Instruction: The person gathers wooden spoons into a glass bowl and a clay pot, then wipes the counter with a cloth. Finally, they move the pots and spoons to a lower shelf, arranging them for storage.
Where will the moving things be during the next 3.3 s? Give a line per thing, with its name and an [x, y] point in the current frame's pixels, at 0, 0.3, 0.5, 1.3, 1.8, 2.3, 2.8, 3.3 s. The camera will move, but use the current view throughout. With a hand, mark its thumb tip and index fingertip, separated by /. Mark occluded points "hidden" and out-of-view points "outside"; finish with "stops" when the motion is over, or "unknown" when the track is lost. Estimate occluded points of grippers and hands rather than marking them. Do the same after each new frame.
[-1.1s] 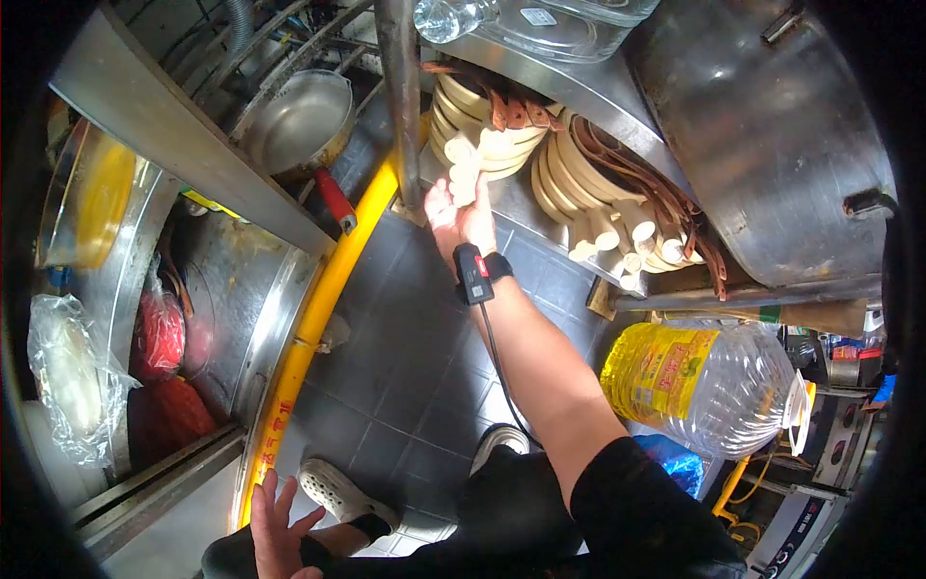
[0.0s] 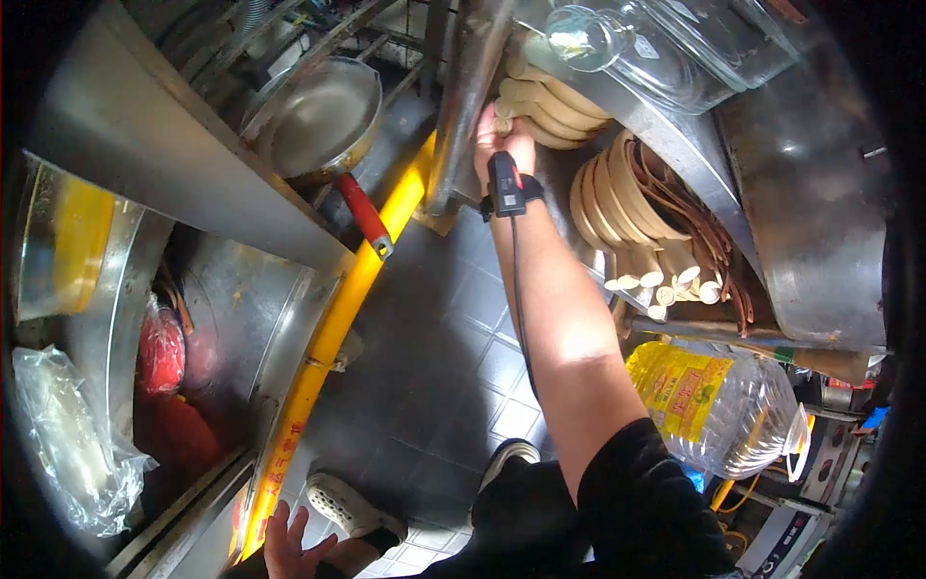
stack of cream clay pots with wooden spoons: [631, 206] [631, 206] [631, 206] [610, 203] [534, 159] stops
left hand: outside/[275, 514] outside/[281, 520] outside/[300, 524] outside/[324, 527] outside/[343, 540] outside/[356, 542] outside/[355, 549] outside/[378, 548]
right hand: [524, 113]/[514, 100] [502, 124]/[479, 128] [526, 246]/[506, 250] [593, 267]/[581, 251] [473, 210]/[469, 191] [609, 302]/[595, 293] [660, 290]/[656, 280] [624, 276]/[620, 266]

